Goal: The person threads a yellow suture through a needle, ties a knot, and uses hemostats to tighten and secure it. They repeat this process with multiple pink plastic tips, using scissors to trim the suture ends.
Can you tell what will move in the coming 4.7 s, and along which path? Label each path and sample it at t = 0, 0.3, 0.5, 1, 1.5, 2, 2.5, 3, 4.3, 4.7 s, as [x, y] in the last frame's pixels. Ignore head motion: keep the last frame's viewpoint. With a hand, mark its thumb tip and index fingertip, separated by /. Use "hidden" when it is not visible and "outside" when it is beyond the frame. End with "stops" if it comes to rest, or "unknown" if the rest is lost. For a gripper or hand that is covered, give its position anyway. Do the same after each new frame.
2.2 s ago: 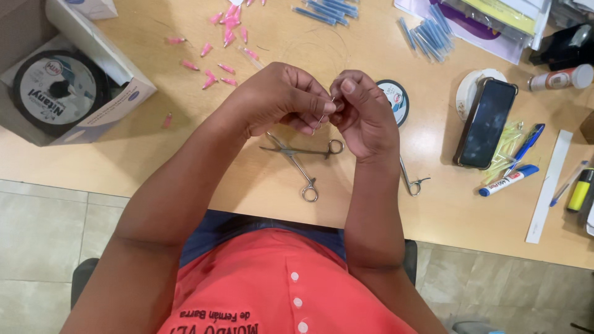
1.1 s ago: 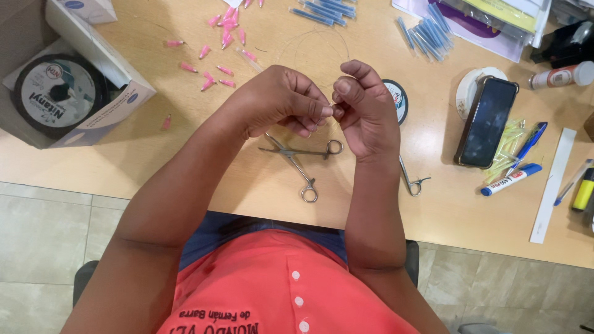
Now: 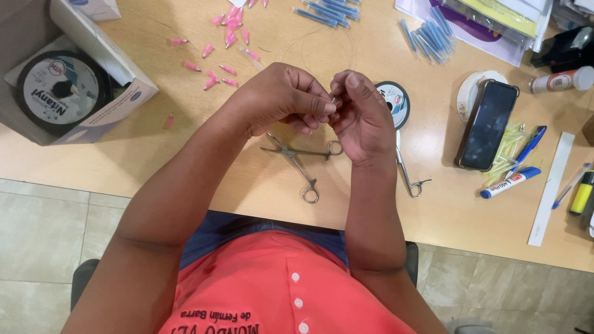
steel scissors: [400, 161] [400, 161] [400, 161] [416, 164] [411, 184] [419, 190] [371, 187] [394, 184] [413, 179] [413, 179]
thin metal needle: [332, 102] [329, 100] [322, 114] [352, 128] [368, 139] [369, 137] [371, 134] [368, 132] [340, 112] [341, 112]
yellow suture thread: [318, 51] [317, 51] [320, 50] [325, 65] [333, 83] [330, 75] [335, 79] [331, 77] [331, 49] [328, 50]
left hand: [331, 113]/[328, 106] [330, 111]/[327, 103] [334, 105]/[326, 104] [353, 118]/[344, 112] [363, 130]/[352, 128] [362, 125]/[352, 126] [365, 124]/[357, 129] [364, 123]/[356, 126] [345, 100]/[346, 99] [345, 100]/[348, 99]
right hand: [352, 77]/[339, 76] [340, 84]/[330, 83] [335, 88]/[327, 85] [399, 173]/[409, 157] [388, 207]/[402, 192] [393, 211]/[400, 208] [316, 209]/[343, 204] [341, 190]/[360, 198] [358, 74]/[345, 75] [346, 84]/[339, 83]

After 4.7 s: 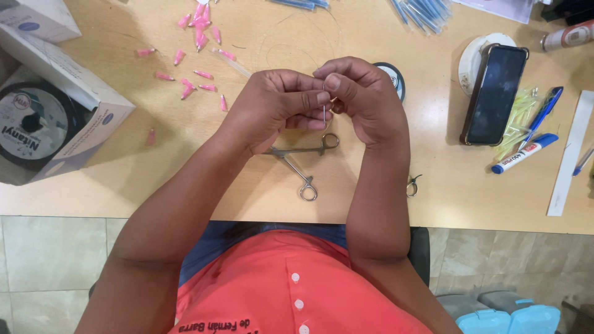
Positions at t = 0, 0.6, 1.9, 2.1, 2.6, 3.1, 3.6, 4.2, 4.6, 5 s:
steel hemostat forceps: [291, 158] [291, 158] [291, 158] [295, 155] [303, 157] [386, 33] [379, 47] [381, 50] [382, 75] [333, 136]
thin metal needle: [325, 109] [326, 111] [304, 84] [304, 83] [302, 82] [315, 102] [316, 119] [317, 112] [307, 106] [326, 124]
yellow suture thread: [303, 45] [298, 45] [312, 51] [316, 54] [315, 53] [308, 46] [314, 48] [303, 47] [298, 45] [299, 53]
left hand: [327, 97]/[331, 95] [331, 102]/[332, 100] [304, 69]/[307, 63] [304, 69]/[306, 61] [302, 67]/[307, 57] [318, 97]/[311, 63] [321, 107]/[310, 64] [318, 105]/[316, 102] [310, 105]/[310, 98] [321, 130]/[322, 119]
right hand: [327, 78]/[320, 77] [325, 75]/[330, 80] [314, 182]/[321, 150] [311, 192]/[318, 162] [327, 191]/[326, 174] [324, 87]/[352, 80] [317, 94]/[342, 81] [320, 83]/[347, 76] [344, 104]/[337, 110] [369, 180]/[304, 180]

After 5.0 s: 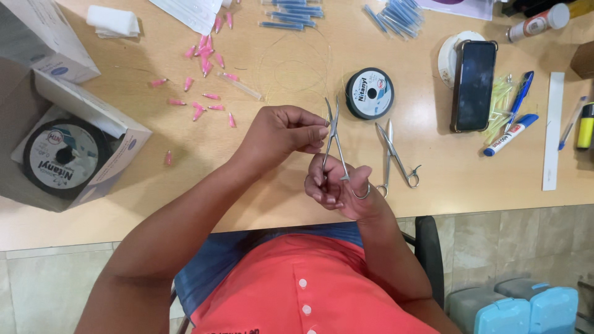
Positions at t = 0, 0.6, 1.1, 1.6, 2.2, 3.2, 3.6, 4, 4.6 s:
steel hemostat forceps: [334, 139] [337, 142] [337, 142] [336, 144] [346, 154] [338, 145] [338, 146] [340, 152] [335, 147]
thin metal needle: [329, 127] [330, 130] [329, 129] [330, 131] [321, 113] [331, 133] [331, 133] [326, 118] [331, 132]
left hand: [325, 133]/[324, 124] [322, 140]/[327, 128] [324, 141]/[324, 144] [322, 139]/[327, 132] [317, 122]/[320, 113] [322, 139]/[332, 128] [322, 138]/[332, 128] [318, 128]/[325, 121] [322, 138]/[330, 132]
right hand: [376, 170]/[315, 181] [385, 172]/[325, 187] [375, 166]/[335, 193] [348, 170]/[342, 199] [389, 176]/[330, 198] [372, 167]/[339, 199] [359, 172]/[342, 199] [381, 173]/[327, 199] [376, 165]/[327, 194]

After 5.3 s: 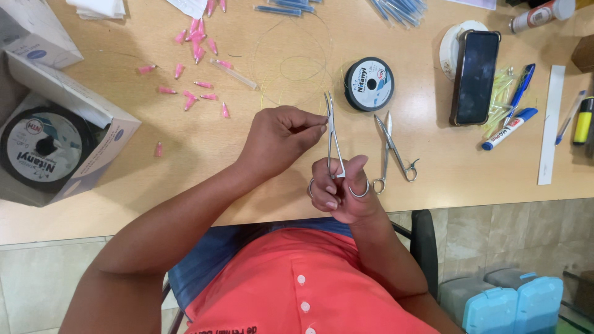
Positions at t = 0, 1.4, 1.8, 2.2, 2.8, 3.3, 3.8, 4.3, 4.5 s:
steel hemostat forceps: [332, 136] [334, 154] [333, 155] [334, 156] stops
right hand: [367, 157]/[331, 190] [314, 196]/[326, 201] [315, 195]/[328, 201] [315, 196]/[329, 201] [317, 198]/[332, 201] [317, 198]/[334, 204] [319, 202]/[333, 206] [318, 199]/[333, 203] [317, 196]/[334, 203]

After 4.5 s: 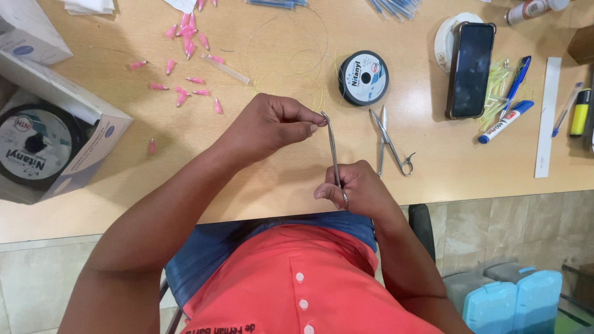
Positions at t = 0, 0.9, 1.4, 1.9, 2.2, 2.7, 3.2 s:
thin metal needle: [322, 122] [308, 99] [300, 86] [300, 90] [297, 84] [290, 73] [278, 65]
yellow suture thread: [291, 53] [289, 53] [289, 48] [295, 49] [293, 42] [285, 50] [283, 93]
left hand: [316, 129]/[327, 119] [306, 103]/[309, 96] [300, 98]/[300, 91] [300, 101]/[301, 94] [300, 96]/[304, 76] [285, 85]/[292, 60] [281, 76]/[282, 44]
right hand: [313, 191]/[330, 198] [354, 170]/[356, 125] [308, 73]/[303, 69] [315, 57]/[314, 65] [298, 68]/[299, 71] [303, 73]/[297, 78] [291, 84]/[292, 88]

